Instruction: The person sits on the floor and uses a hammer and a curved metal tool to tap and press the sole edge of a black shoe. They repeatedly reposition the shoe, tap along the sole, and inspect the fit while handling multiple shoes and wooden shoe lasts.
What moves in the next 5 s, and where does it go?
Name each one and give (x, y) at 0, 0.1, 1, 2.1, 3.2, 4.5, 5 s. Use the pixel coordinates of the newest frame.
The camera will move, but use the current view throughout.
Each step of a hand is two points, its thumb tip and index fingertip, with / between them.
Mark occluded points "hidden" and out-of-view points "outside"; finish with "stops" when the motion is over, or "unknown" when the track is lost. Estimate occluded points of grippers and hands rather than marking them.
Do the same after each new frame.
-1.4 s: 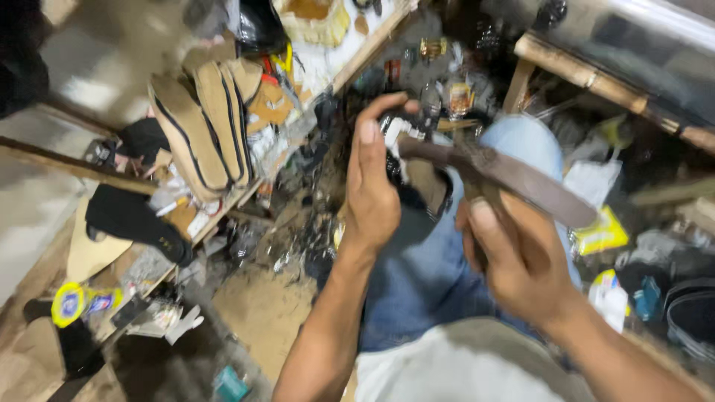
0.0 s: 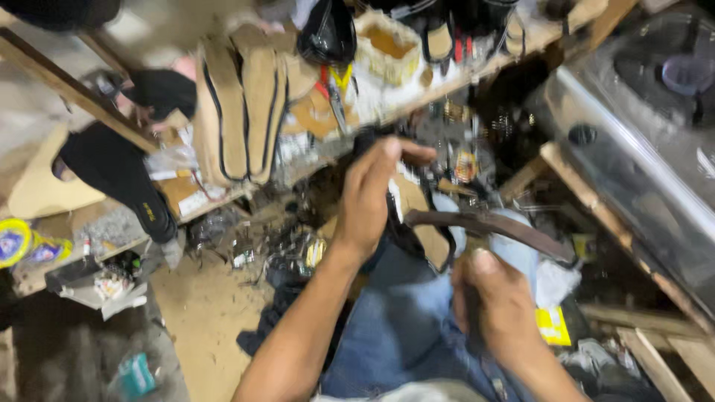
cobbler's hammer: (478, 234) (564, 245) (630, 272) (408, 343) stops
black shoe with tan sole: (422, 223) (415, 216) (428, 224) (412, 257) (463, 219) (491, 223) outside
left hand: (390, 146)/(419, 154) (382, 152)/(411, 146) (392, 156)/(441, 156) (323, 218)/(334, 231) (461, 252)/(446, 185) (460, 193)/(451, 167) (445, 234)/(452, 224)
right hand: (490, 261)/(463, 287) (527, 248)/(487, 265) (536, 266)/(494, 285) (451, 298)/(465, 253) (465, 239)/(486, 186) (550, 239)/(487, 237) (700, 135)/outside

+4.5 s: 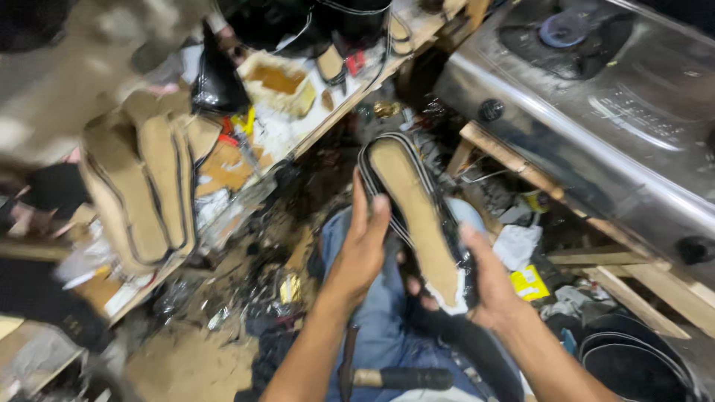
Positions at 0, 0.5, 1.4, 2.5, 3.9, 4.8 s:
black shoe with tan sole: (418, 221) (606, 15) (498, 92) (339, 242) (361, 242) (342, 247)
metal pincers: (457, 353) (457, 353) hidden hidden (433, 309) (354, 260)
left hand: (376, 205)/(368, 177) (385, 241)/(393, 227) (394, 239)/(374, 209) (330, 218)/(301, 187) (346, 266)/(323, 234) (336, 259)/(321, 222)
right hand: (475, 221)/(422, 234) (585, 77)/(669, 4) (516, 141)/(548, 76) (356, 252)/(353, 206) (435, 328)/(437, 320) (378, 271)/(380, 261)

